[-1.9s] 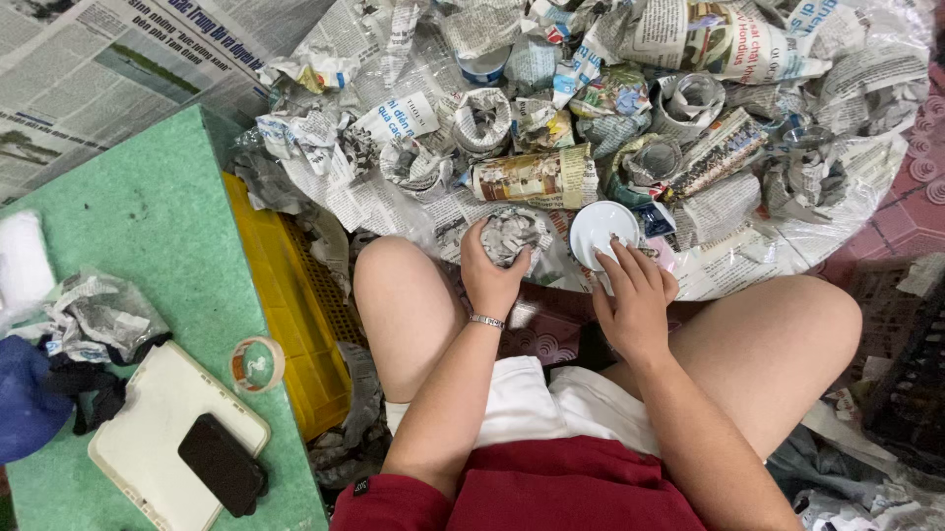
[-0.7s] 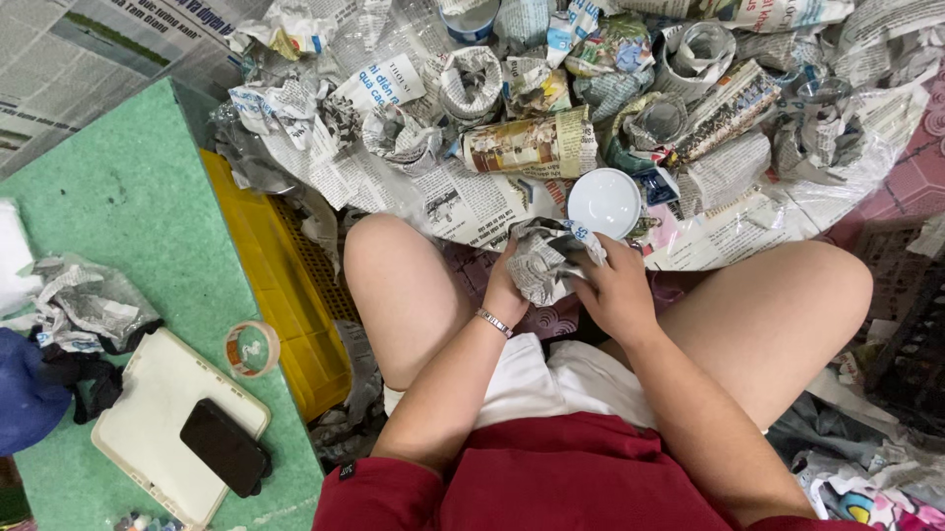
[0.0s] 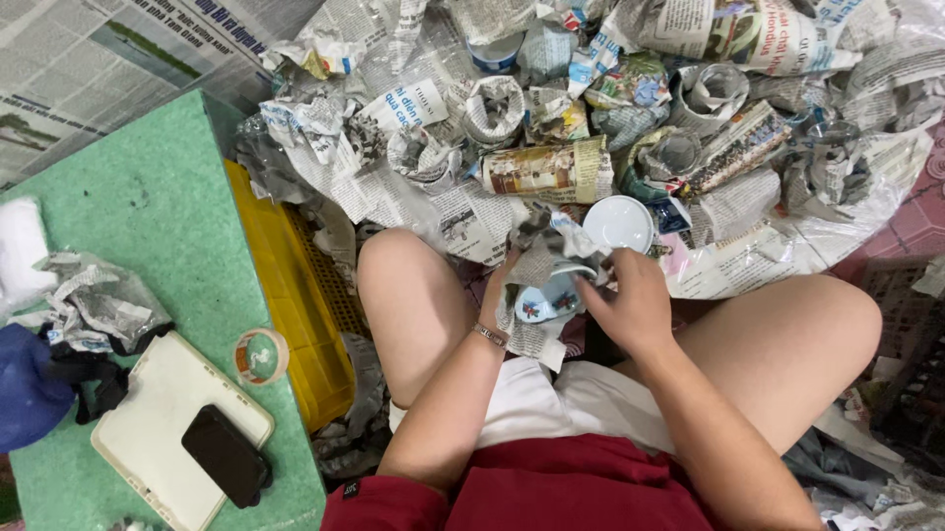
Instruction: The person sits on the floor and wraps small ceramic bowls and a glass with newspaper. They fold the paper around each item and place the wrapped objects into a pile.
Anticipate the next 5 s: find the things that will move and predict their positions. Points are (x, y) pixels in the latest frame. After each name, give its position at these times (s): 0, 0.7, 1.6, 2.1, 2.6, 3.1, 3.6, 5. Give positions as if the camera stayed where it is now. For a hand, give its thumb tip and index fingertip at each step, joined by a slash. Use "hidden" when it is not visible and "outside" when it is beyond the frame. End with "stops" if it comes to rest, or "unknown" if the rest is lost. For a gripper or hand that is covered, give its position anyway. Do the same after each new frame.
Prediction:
light blue floral bowl: (552, 294) (497, 253) (519, 226) stops
newspaper sheet with blue headline: (542, 255) (494, 304) (455, 235) (533, 276) (578, 297) (588, 286) (605, 292) (577, 285)
left hand: (523, 256)/(539, 250) (462, 252)/(478, 251) (413, 252)/(447, 234) (552, 274)/(562, 271) (533, 259)/(552, 249) (541, 301)/(546, 240) (562, 306)/(567, 263) (548, 303)/(557, 288)
right hand: (581, 284)/(609, 268) (520, 236)/(536, 236) (548, 263)/(570, 248) (610, 292)/(606, 244) (609, 296)/(612, 257) (640, 285)/(637, 246) (628, 299)/(641, 253) (603, 308)/(619, 273)

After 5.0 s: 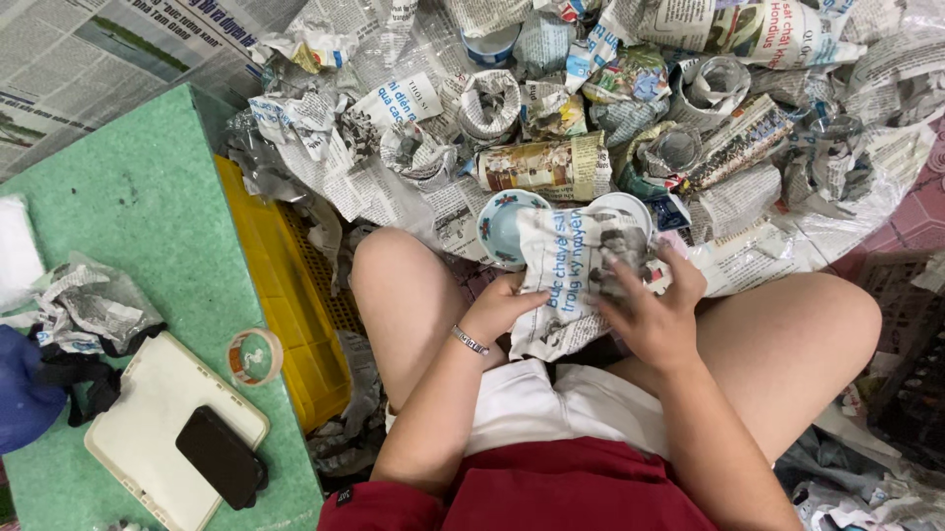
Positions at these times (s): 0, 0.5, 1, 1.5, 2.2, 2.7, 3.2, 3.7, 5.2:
newspaper sheet with blue headline: (576, 277) (569, 294) (583, 266) (593, 265) (583, 261) (584, 266) (577, 290) stops
left hand: (547, 296)/(555, 281) (541, 300)/(553, 268) (571, 303)/(562, 252) (577, 305)/(571, 254) (557, 274)/(559, 250) (564, 295)/(570, 279) (542, 281)/(555, 284) (566, 308)/(570, 287) (572, 305)/(561, 308)
right hand: (602, 301)/(618, 266) (579, 308)/(583, 287) (614, 270)/(603, 278) (636, 263)/(612, 273) (601, 277)/(596, 273) (602, 279)/(595, 274) (612, 291)/(597, 279) (606, 284)/(601, 255) (596, 300)/(598, 266)

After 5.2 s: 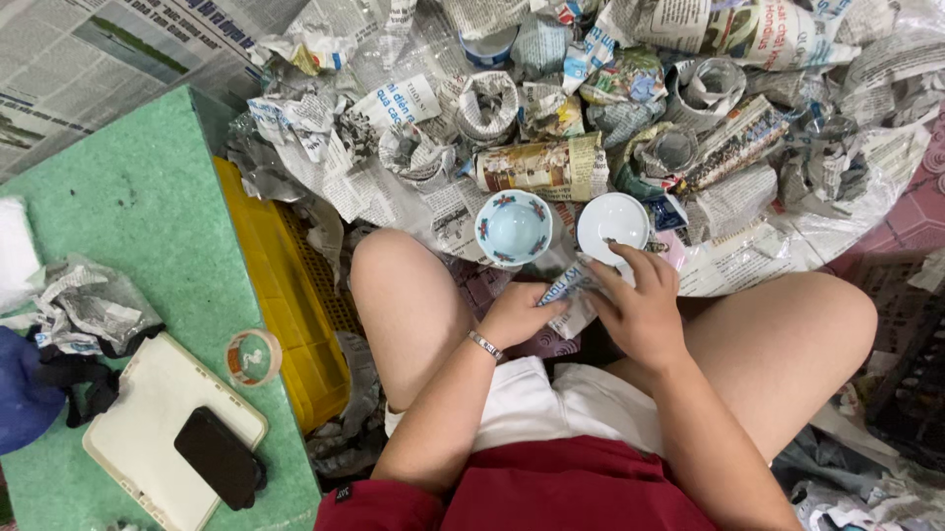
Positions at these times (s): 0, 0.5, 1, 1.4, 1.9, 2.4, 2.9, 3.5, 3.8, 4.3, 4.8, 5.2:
white bowl with blue outside: (613, 227) (613, 227) (613, 227) (613, 227) (635, 223) (657, 225) (663, 222) (627, 220) (622, 220) (627, 223) (626, 215) (620, 216)
newspaper sheet with blue headline: (571, 292) (569, 292) (580, 292) (572, 284) (566, 278) (603, 227) (597, 221) hidden hidden hidden hidden hidden
left hand: (569, 304)/(559, 307) (567, 304)/(573, 301) (568, 308)/(555, 262) (550, 283)/(550, 277) (549, 274)/(558, 278) (582, 231)/(597, 239) (604, 229)/(599, 235) (590, 257)/(569, 228) (603, 265)/(589, 222) (588, 273)/(582, 232) (555, 256)/(551, 227) (518, 256)/(515, 225)
right hand: (593, 298)/(594, 264) (567, 319)/(565, 268) (582, 305)/(582, 282) (595, 307)/(602, 268) (608, 261)/(624, 223) (640, 253)/(644, 234) (645, 265)/(643, 228) (599, 263)/(606, 222) (602, 260)/(604, 217) (601, 254)/(609, 215) (587, 263)/(600, 220) (594, 244)/(610, 205)

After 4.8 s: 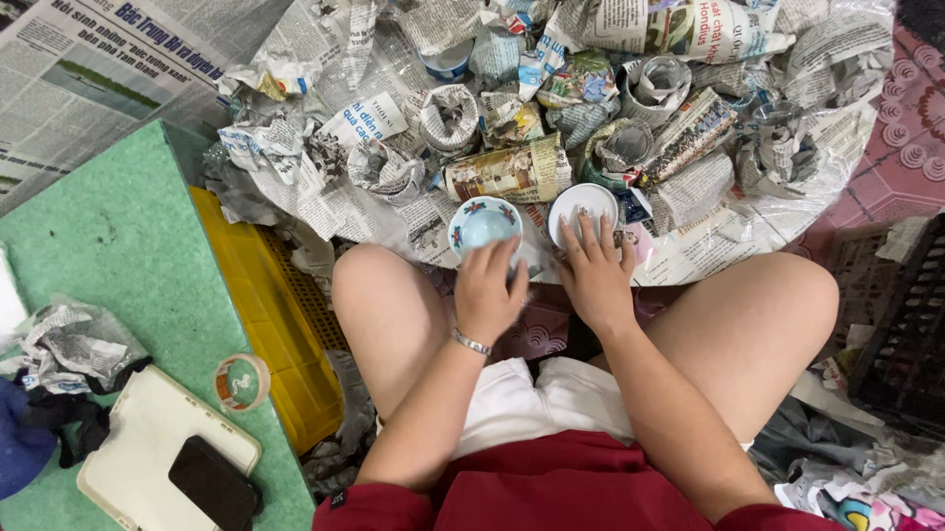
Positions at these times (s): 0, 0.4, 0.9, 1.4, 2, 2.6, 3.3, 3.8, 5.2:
light blue floral bowl: (486, 229) (488, 230) (434, 223) (424, 219) (412, 223) stops
white bowl with blue outside: (583, 215) (572, 216) (558, 214) stops
newspaper sheet with yellow-brown photo: (506, 173) (506, 173) (506, 167) (488, 170) (516, 224) (502, 220) (503, 218) (523, 293) (531, 295)
left hand: (525, 260)/(519, 233) (492, 264)/(487, 235) (443, 252)/(448, 245) (441, 248)/(436, 228) (506, 289)/(470, 236) (507, 249)/(495, 227) (498, 246)/(496, 238) (492, 309)/(503, 277) (497, 290)/(523, 294)
right hand: (559, 266)/(568, 224) (563, 246)/(573, 208) (531, 179)/(570, 138) (501, 182)/(508, 151) (554, 253)/(553, 244) (507, 229)/(494, 215) (496, 224)/(497, 169) (583, 290)/(590, 241) (576, 278)/(568, 271)

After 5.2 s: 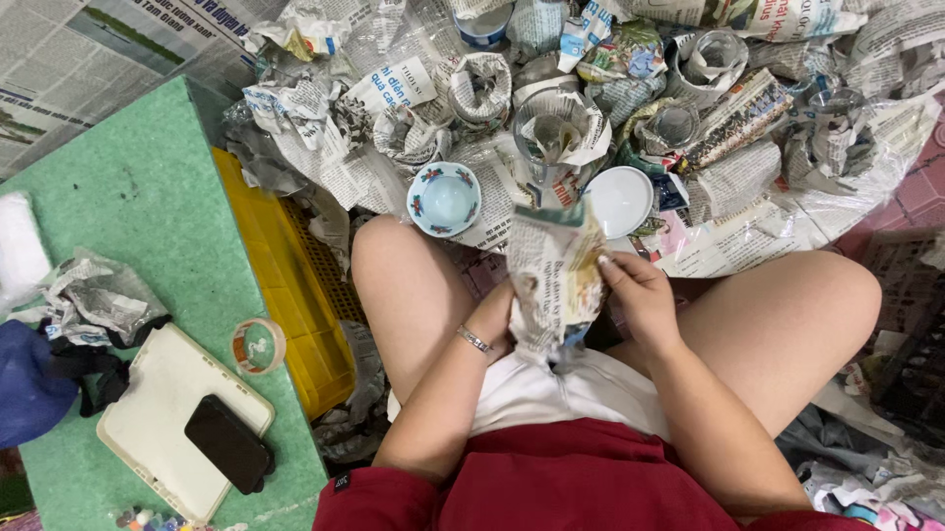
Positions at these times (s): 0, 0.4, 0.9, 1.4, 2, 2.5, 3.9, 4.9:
newspaper sheet with yellow-brown photo: (557, 280) (568, 287) (585, 291) (584, 293) (582, 287) (583, 297) (565, 303) (567, 288)
left hand: (521, 273)/(548, 279) (543, 283)/(547, 280) (539, 285)/(546, 274) (537, 290)/(528, 248) (539, 289)/(530, 244) (544, 301)/(537, 247) (524, 261)/(528, 251) (533, 278)/(523, 239)
right hand: (607, 267)/(599, 259) (610, 269)/(600, 255) (618, 259)/(611, 252) (626, 257)/(612, 252) (633, 253)/(615, 249) (632, 254)/(611, 254) (596, 274)/(607, 248) (602, 289)/(595, 274)

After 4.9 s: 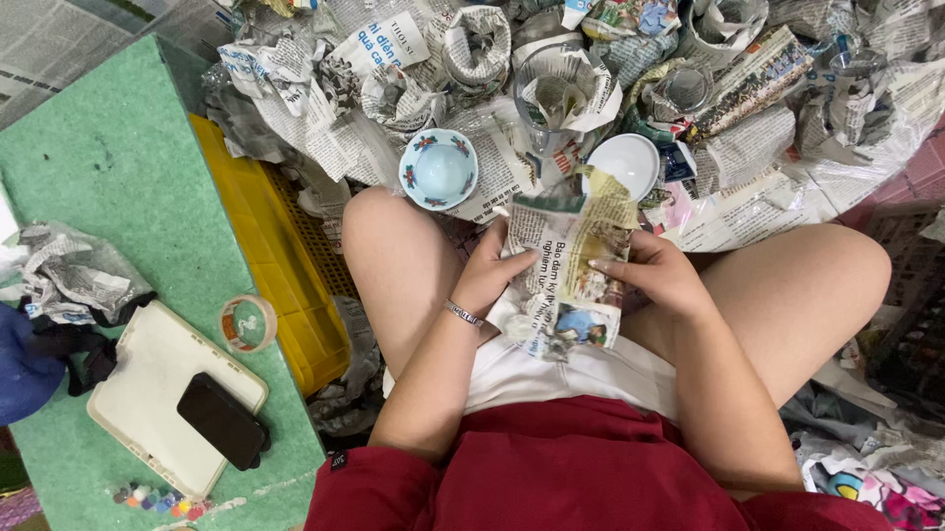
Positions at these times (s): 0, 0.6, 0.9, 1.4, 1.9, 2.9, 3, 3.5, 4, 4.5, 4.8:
newspaper sheet with yellow-brown photo: (569, 265) (569, 259) (582, 241) (579, 255) (578, 263) (567, 240) (573, 249) (571, 297) (560, 266) (560, 292) (558, 280)
left hand: (533, 255)/(522, 214) (537, 262)/(541, 245) (538, 258)/(542, 250) (531, 253)/(524, 219) (485, 268)/(489, 192) (530, 258)/(528, 240) (533, 282)/(538, 246) (555, 295)/(549, 223) (550, 264)/(560, 251) (553, 274)/(563, 269) (559, 295)/(570, 274)
right hand: (605, 266)/(598, 251) (615, 247)/(611, 253) (635, 232)/(635, 258) (637, 281)/(628, 265) (650, 277)/(621, 260) (610, 248)/(606, 242) (618, 249)/(630, 220) (604, 285)/(592, 250) (552, 306)/(544, 256) (566, 298)/(556, 242) (569, 292)/(561, 246)

